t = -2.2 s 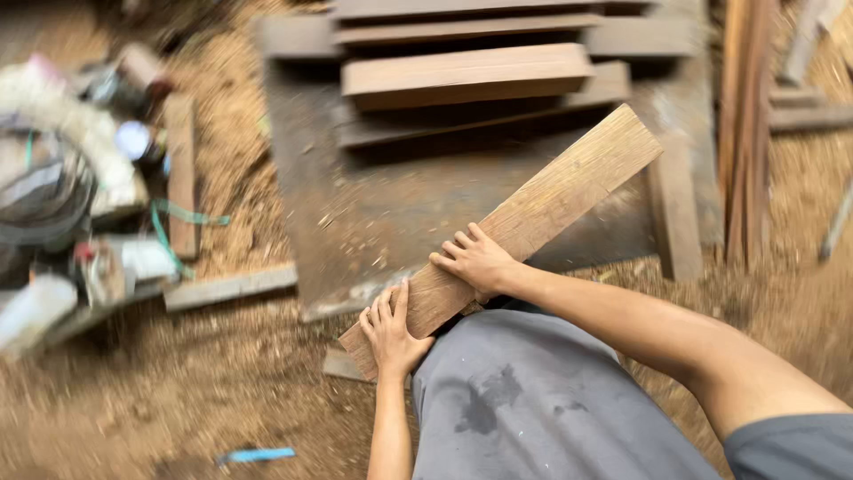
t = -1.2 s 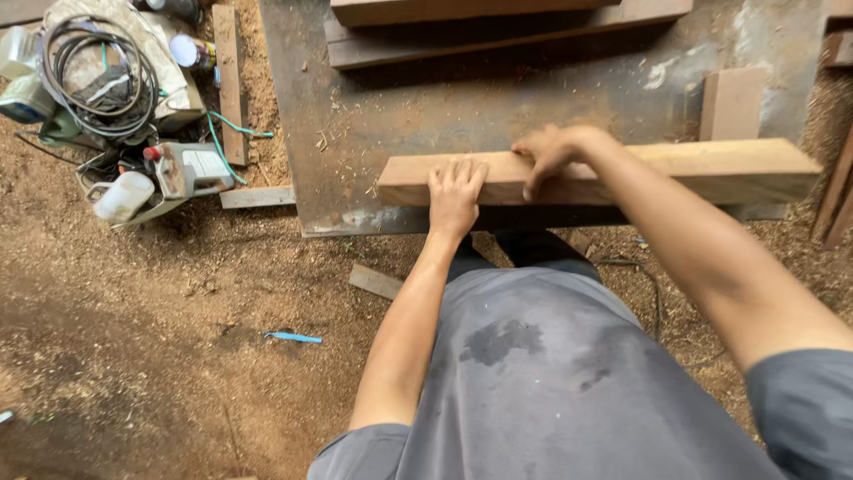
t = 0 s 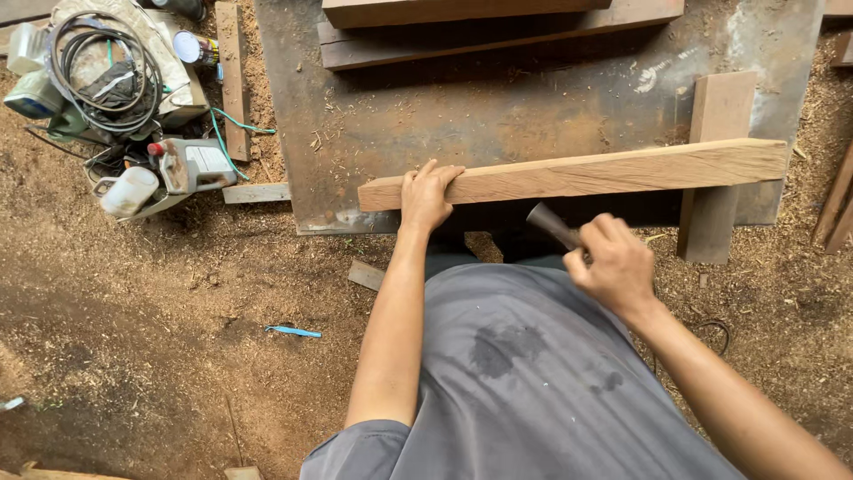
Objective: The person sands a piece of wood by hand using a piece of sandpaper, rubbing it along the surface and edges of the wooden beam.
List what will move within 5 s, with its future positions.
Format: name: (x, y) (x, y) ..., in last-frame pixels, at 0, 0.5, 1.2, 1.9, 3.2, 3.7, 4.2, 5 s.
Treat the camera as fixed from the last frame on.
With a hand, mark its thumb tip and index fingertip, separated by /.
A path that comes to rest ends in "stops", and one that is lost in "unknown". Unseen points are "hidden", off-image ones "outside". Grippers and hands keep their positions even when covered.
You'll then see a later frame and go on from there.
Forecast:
long light-brown wooden beam: (573, 176) (566, 170) (546, 172) (560, 164) (554, 162) (566, 161) (585, 163) (598, 161)
dark piece of sandpaper: (553, 225) (479, 175) (509, 167) (559, 156) (423, 166) (523, 155) (552, 155) (577, 145)
left hand: (442, 201)/(460, 167) (434, 210)/(434, 157) (420, 212)/(413, 163) (432, 213)/(427, 164) (376, 204)/(366, 163) (445, 210)/(435, 158) (474, 210)/(474, 158) (521, 197)/(527, 151)
right hand: (573, 251)/(583, 243) (480, 205)/(484, 179) (485, 179)/(497, 170) (546, 165)/(557, 159) (415, 183)/(420, 168) (503, 166)/(509, 153) (532, 160)/(537, 146) (555, 161)/(556, 146)

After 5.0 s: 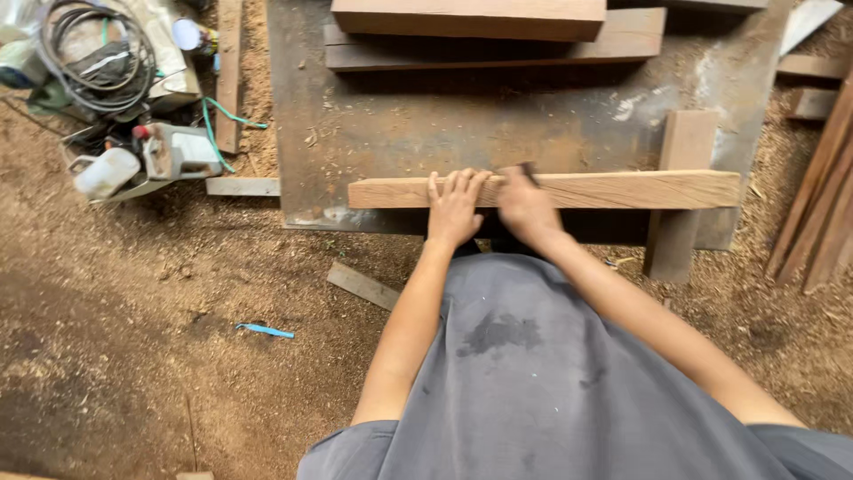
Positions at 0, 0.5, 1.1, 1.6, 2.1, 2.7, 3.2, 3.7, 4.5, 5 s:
long light-brown wooden beam: (546, 191) (545, 195) (510, 194) (484, 204) (481, 206) (474, 207) (462, 202) (461, 203) (447, 196) (430, 181)
dark piece of sandpaper: (526, 175) (527, 190) (542, 181) (515, 198) (528, 194) (510, 195) (501, 192) (598, 200) (611, 188) (591, 163)
left hand: (474, 218)/(482, 175) (496, 211)/(501, 168) (472, 213)/(488, 183) (468, 228)/(479, 187) (461, 219)/(476, 186) (452, 216)/(472, 194) (460, 221)/(468, 185) (466, 221)/(468, 188) (492, 233)/(505, 180) (513, 220)/(511, 167)
right hand: (506, 188)/(507, 173) (506, 208)/(509, 188) (520, 194)/(526, 186) (494, 212)/(500, 192) (509, 198)/(511, 191) (496, 203)/(500, 189) (490, 202)/(489, 195) (570, 191)/(574, 183) (594, 180)/(599, 165) (589, 189)/(594, 144)

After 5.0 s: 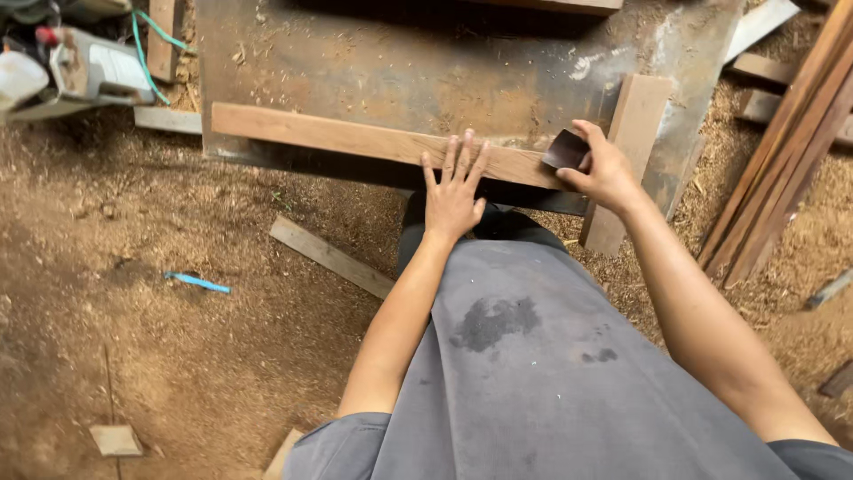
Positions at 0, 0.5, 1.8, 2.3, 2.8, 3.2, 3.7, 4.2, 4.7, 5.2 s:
long light-brown wooden beam: (400, 147) (408, 143) (414, 141) (382, 133) (439, 151) (430, 147) (423, 141) (433, 150) (441, 156) (439, 157)
dark piece of sandpaper: (565, 151) (549, 151) (525, 141) (489, 136) (442, 144) (419, 137) (398, 129) (361, 128) (318, 128) (313, 138)
left hand: (481, 199)/(486, 143) (499, 211)/(506, 155) (481, 185)/(477, 157) (420, 186)/(418, 144) (384, 193)/(381, 144) (370, 190)/(374, 137) (368, 181)/(363, 127) (321, 184)/(305, 131) (298, 180)/(283, 129) (291, 171)/(279, 127)
right hand: (559, 176)/(570, 131) (553, 175)/(545, 128) (527, 165)/(518, 119) (493, 160)/(487, 121) (444, 161)/(444, 126) (412, 147)/(421, 119) (397, 136)/(401, 111) (360, 136)/(368, 116) (318, 144)/(321, 117) (318, 161)/(316, 115)

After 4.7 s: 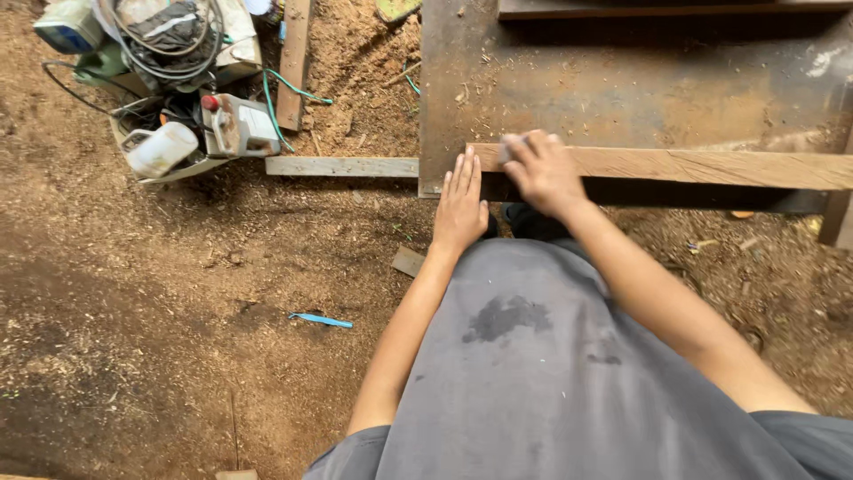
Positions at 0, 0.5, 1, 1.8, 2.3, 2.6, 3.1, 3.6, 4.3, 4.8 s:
long light-brown wooden beam: (662, 165) (662, 166) (670, 167) (633, 166) (659, 169) (668, 175) (644, 169) (655, 160) (633, 167) (633, 169)
dark piece of sandpaper: (509, 152) (500, 163) (538, 169) (627, 176) (685, 179) (709, 182) (772, 176) (745, 163) (698, 165) (638, 163)
left hand: (484, 206)/(476, 158) (479, 198)/(470, 156) (491, 203)/(489, 154) (553, 201)/(562, 155) (580, 207)/(592, 157) (633, 213)/(664, 167) (696, 213)/(725, 163) (699, 216)/(728, 163) (617, 213)/(631, 161) (587, 211)/(604, 160)
right hand: (512, 168)/(511, 141) (504, 185)/(506, 140) (535, 186)/(544, 145) (627, 193)/(638, 152) (681, 193)/(693, 154) (703, 201)/(724, 159) (763, 197)/(788, 152) (741, 186)/(750, 140) (690, 183)/(700, 136) (635, 177)/(648, 142)

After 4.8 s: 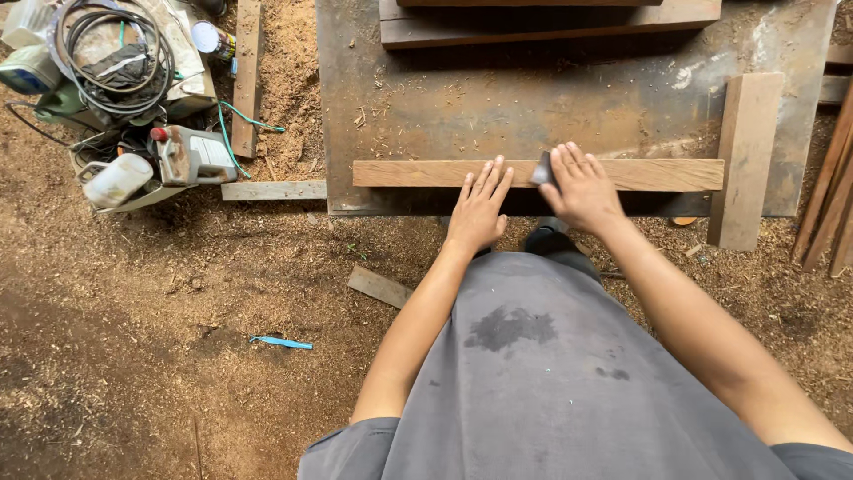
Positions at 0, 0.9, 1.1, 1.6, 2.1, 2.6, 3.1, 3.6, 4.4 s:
dark piece of sandpaper: (544, 169) (525, 154) (552, 148) (499, 157) (417, 159) (385, 162) (398, 173) (384, 181) (444, 185)
left hand: (501, 217)/(509, 167) (497, 216)/(496, 165) (486, 210)/(489, 162) (457, 219)/(461, 172) (405, 205)/(403, 169) (379, 203)/(369, 173) (372, 203)/(363, 174) (374, 208)/(360, 169) (410, 217)/(400, 163)
right hand: (542, 183)/(552, 149) (535, 164)/(530, 152) (562, 155)/(560, 147) (509, 164)/(505, 157) (423, 170)/(419, 159) (389, 178)/(384, 160) (402, 193)/(395, 173) (388, 199)/(381, 176) (447, 203)/(438, 157)

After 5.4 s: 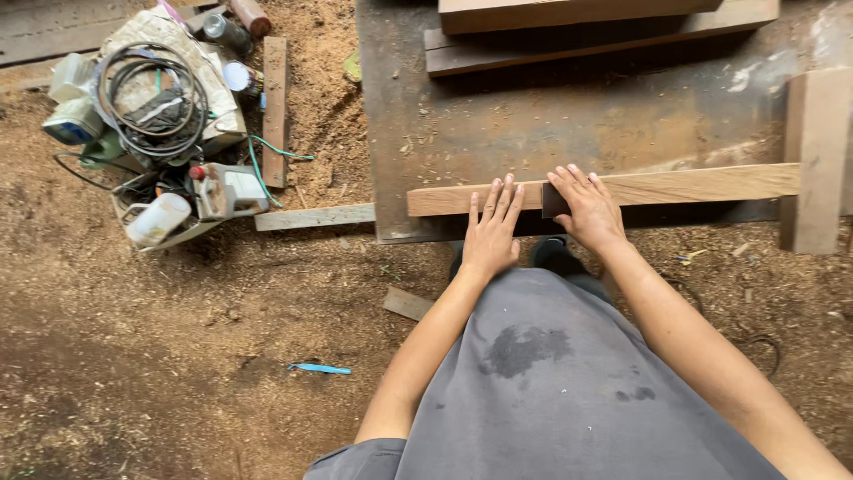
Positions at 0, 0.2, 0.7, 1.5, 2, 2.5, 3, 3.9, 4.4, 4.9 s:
long light-brown wooden beam: (604, 191) (585, 191) (592, 188) (583, 176) (583, 186) (577, 186) (590, 184) (601, 182) stops
dark piece of sandpaper: (553, 200) (581, 195) (621, 190) (616, 173) (639, 162) (642, 164) (665, 163) (708, 162) (716, 150) (724, 150)
left hand: (511, 240)/(518, 184) (534, 239)/(538, 182) (575, 238)/(571, 177) (587, 210)/(575, 162) (585, 206)/(588, 166) (604, 205)/(591, 160) (609, 199)/(598, 158) (620, 198)/(608, 155) (676, 204)/(676, 152) (675, 194)/(681, 151)
right hand: (557, 218)/(551, 173) (585, 215)/(578, 167) (625, 210)/(620, 155) (621, 197)/(613, 170) (640, 183)/(632, 170) (653, 168)/(639, 160) (683, 167)/(656, 160) (709, 180)/(708, 177) (710, 164)/(710, 164) (728, 167)/(723, 163)

